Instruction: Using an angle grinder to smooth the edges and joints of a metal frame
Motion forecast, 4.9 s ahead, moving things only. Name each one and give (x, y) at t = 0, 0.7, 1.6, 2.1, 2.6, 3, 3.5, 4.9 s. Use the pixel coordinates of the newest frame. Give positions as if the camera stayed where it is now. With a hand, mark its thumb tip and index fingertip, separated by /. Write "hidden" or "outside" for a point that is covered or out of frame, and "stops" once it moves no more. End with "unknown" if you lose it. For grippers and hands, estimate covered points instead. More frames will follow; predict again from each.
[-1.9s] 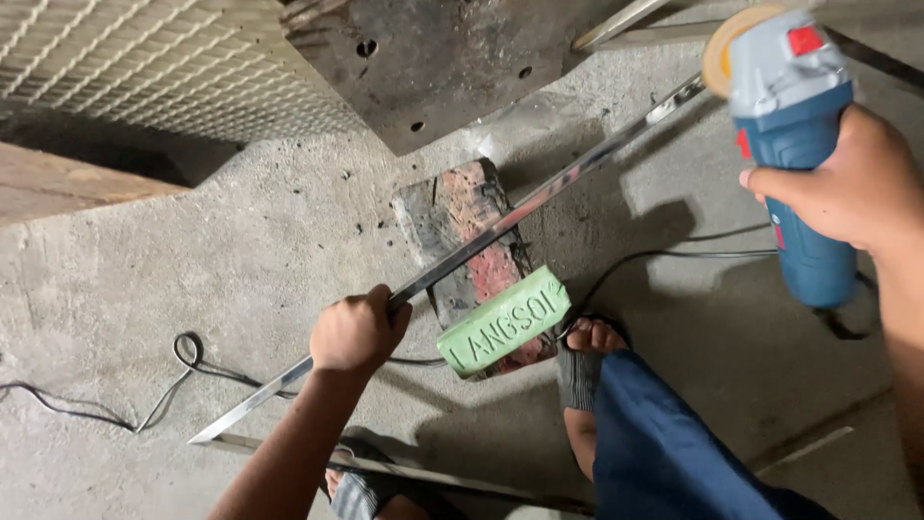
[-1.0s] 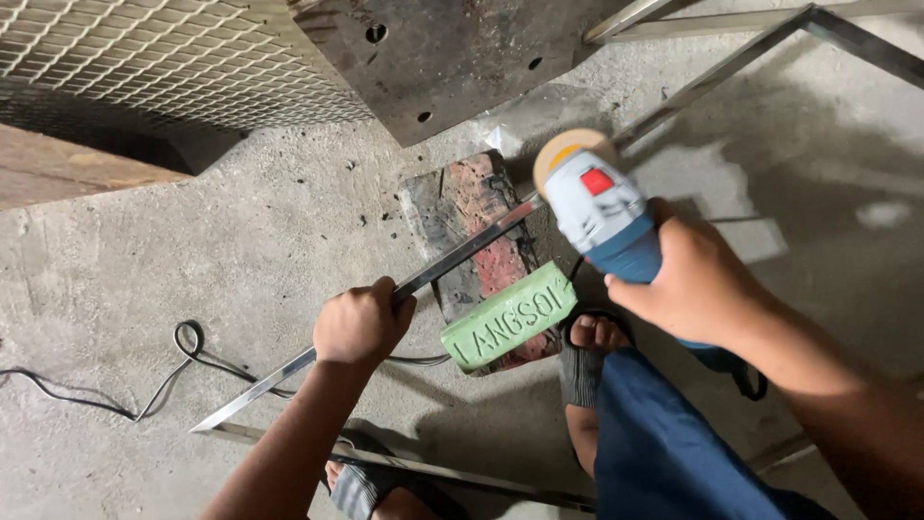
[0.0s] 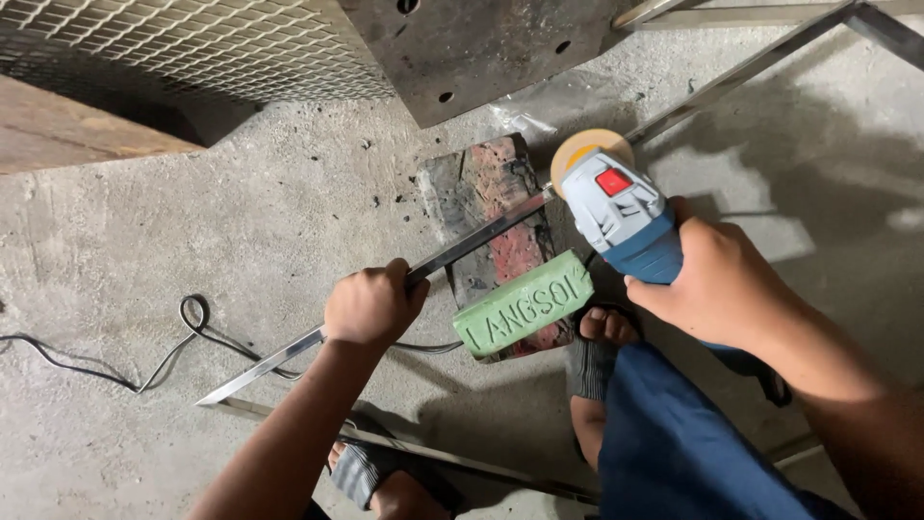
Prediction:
blue and silver angle grinder: (640, 243) (759, 180) (698, 212) (655, 240) (779, 219) (689, 229) (710, 208) (652, 234)
right hand: (636, 284)/(661, 247) (716, 216)/(751, 184) (676, 249)/(709, 209) (651, 286)/(694, 275) (728, 252)/(774, 234) (666, 265)/(694, 217) (676, 245)/(705, 202) (628, 269)/(667, 229)

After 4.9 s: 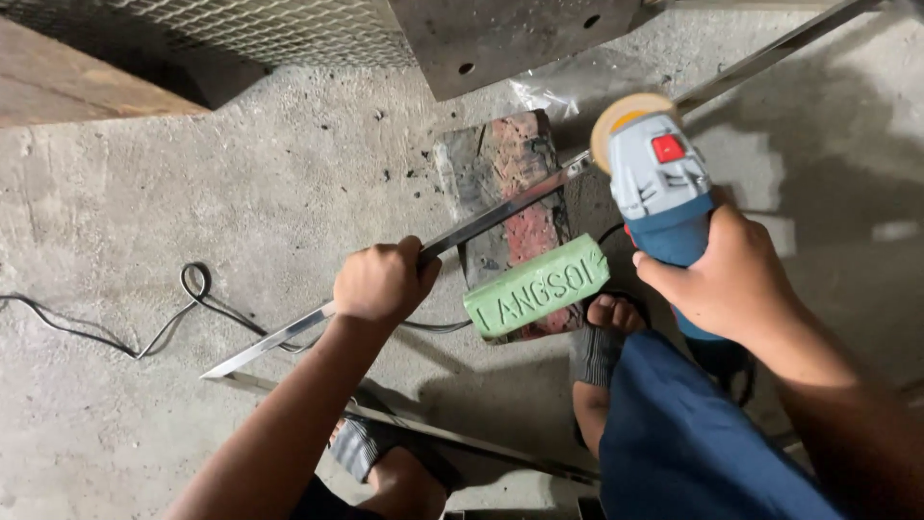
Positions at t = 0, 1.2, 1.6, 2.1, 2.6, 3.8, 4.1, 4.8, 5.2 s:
blue and silver angle grinder: (671, 224) (672, 222) (632, 238) (624, 233) (819, 163) (750, 234) (748, 236) (699, 289) (659, 294)
green polishing compound bar: (536, 287) (536, 287) (536, 287) (536, 287) (536, 287) (536, 287) (536, 287) (515, 289) (508, 283)
square-tube metal frame: (534, 192) (534, 195) (532, 197) (530, 199) (539, 193) (546, 192) (553, 186) stops
left hand: (434, 257)/(411, 270) (434, 258)/(412, 270) (434, 257)/(413, 273) (434, 271)/(413, 272) (433, 260)/(410, 274) (389, 271)/(374, 268) (439, 308)/(414, 250) (535, 319)/(487, 273) (524, 313)/(479, 265)
right hand: (645, 258)/(687, 220) (643, 259)/(688, 238) (615, 277)/(648, 262) (595, 268)/(649, 242) (761, 198)/(800, 178) (705, 264)/(737, 238) (700, 272)/(722, 250) (683, 347)/(670, 310) (651, 355)/(631, 315)

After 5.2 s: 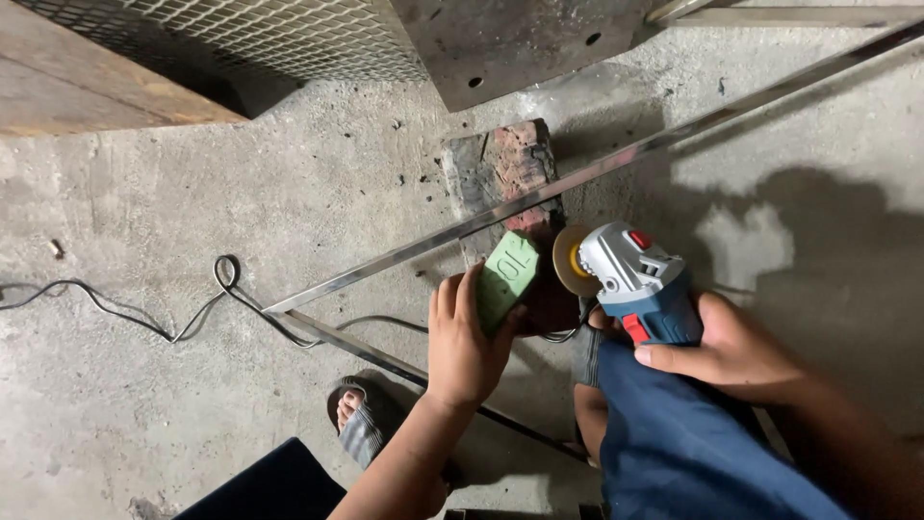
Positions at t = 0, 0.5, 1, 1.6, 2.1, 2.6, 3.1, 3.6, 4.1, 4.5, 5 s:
blue and silver angle grinder: (650, 296) (641, 297) (645, 286) (643, 285) (627, 292) (607, 297) (641, 284) (654, 242) (616, 241) (640, 230) (661, 219)
green polishing compound bar: (504, 280) (507, 277) (513, 266) (511, 258) (497, 266) (476, 279) (505, 274) (521, 290) (508, 316) stops
left hand: (518, 310)/(478, 263) (522, 307)/(478, 264) (524, 302)/(483, 250) (525, 295)/(480, 244) (512, 301)/(465, 255) (491, 312)/(444, 268) (520, 311)/(472, 263) (526, 322)/(499, 269) (469, 270)/(430, 226) (405, 253)/(388, 267) (410, 250)/(389, 266)
right hand: (639, 354)/(623, 316) (631, 354)/(606, 313) (635, 345)/(606, 307) (632, 342)/(604, 313) (621, 350)/(593, 319) (607, 354)/(594, 320) (634, 342)/(614, 318) (629, 287)/(672, 254) (599, 280)/(647, 243) (622, 266)/(667, 231) (638, 261)/(697, 235)

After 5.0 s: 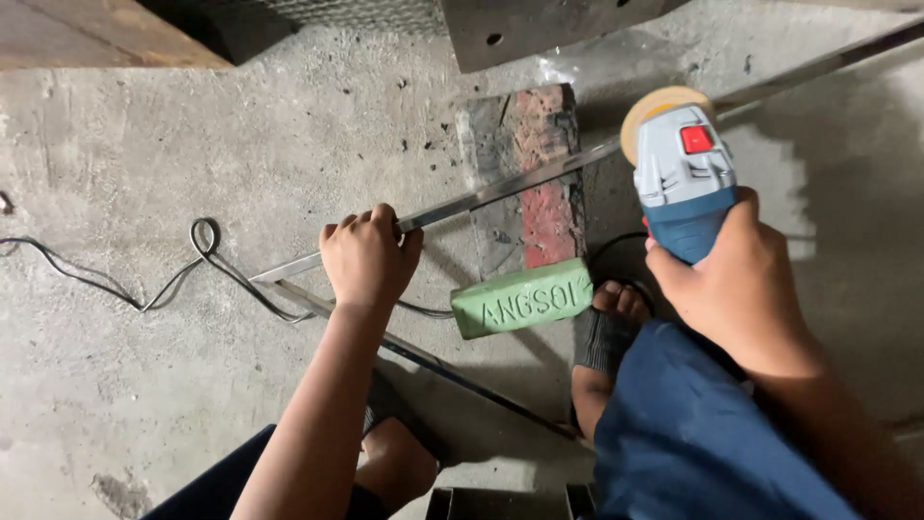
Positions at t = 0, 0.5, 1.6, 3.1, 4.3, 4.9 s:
blue and silver angle grinder: (684, 205) (666, 202) (593, 245) (760, 185) (735, 196) (697, 204)
square-tube metal frame: (554, 169) (561, 167) (516, 188) (561, 169) stops
left hand: (414, 225)/(391, 241) (415, 222)/(393, 242) (407, 222)/(395, 237) (396, 228)/(392, 241) (397, 222)/(393, 235) (394, 214)/(394, 243)
right hand: (656, 247)/(720, 223) (641, 245)/(702, 214) (587, 274)/(631, 245) (714, 207)/(792, 192) (691, 218)/(770, 199) (668, 237)/(729, 202)

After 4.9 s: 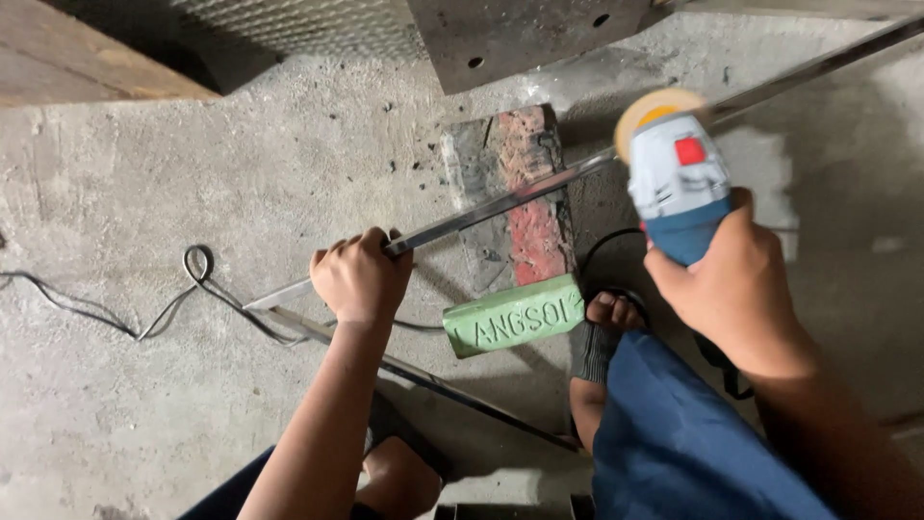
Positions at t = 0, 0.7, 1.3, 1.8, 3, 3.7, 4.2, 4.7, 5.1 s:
blue and silver angle grinder: (683, 214) (669, 211) (637, 224) (632, 267) (630, 234) (631, 231) (591, 247) (588, 248) (596, 243)
square-tube metal frame: (546, 185) (547, 183) (542, 187) (539, 190) (533, 191) (532, 191) (514, 200) (511, 202) (518, 198)
right hand: (656, 247)/(713, 212) (646, 247)/(706, 212) (631, 260)/(674, 219) (622, 306)/(666, 251) (618, 272)/(670, 229) (613, 268)/(668, 230) (585, 282)/(628, 230) (584, 285)/(625, 241) (587, 278)/(633, 236)

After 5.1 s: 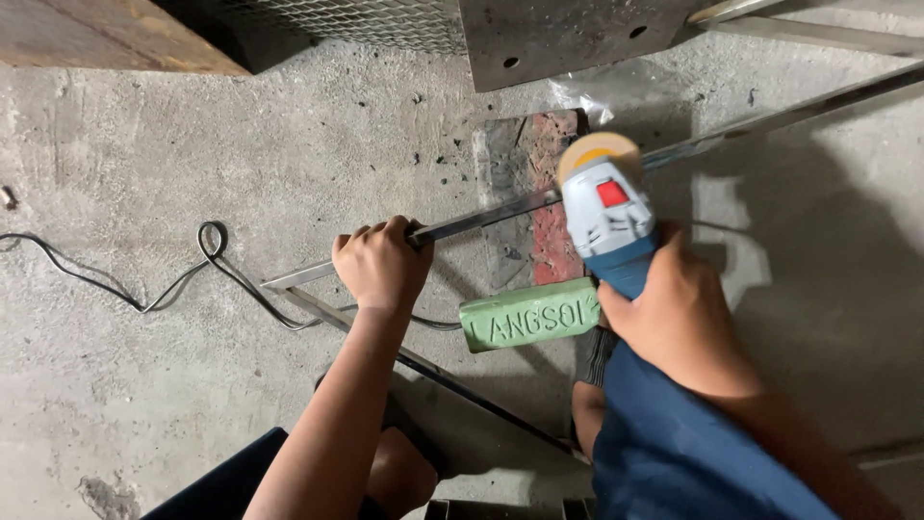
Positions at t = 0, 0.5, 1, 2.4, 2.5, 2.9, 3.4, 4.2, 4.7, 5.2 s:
blue and silver angle grinder: (616, 248) (622, 246) (645, 241) (663, 230) (636, 244) (636, 239) (634, 242) (612, 245) (614, 241) (733, 219)
square-tube metal frame: (541, 199) (544, 199) (558, 194) (559, 193) (553, 194) (556, 194) (554, 196) (535, 201) (539, 199) (568, 189)
right hand: (605, 283)/(654, 244) (598, 278)/(657, 264) (622, 275)/(679, 243) (635, 266)/(697, 243) (620, 281)/(668, 252) (623, 278)/(671, 243) (621, 281)/(669, 242) (597, 280)/(653, 255) (609, 278)/(657, 237) (694, 245)/(767, 223)

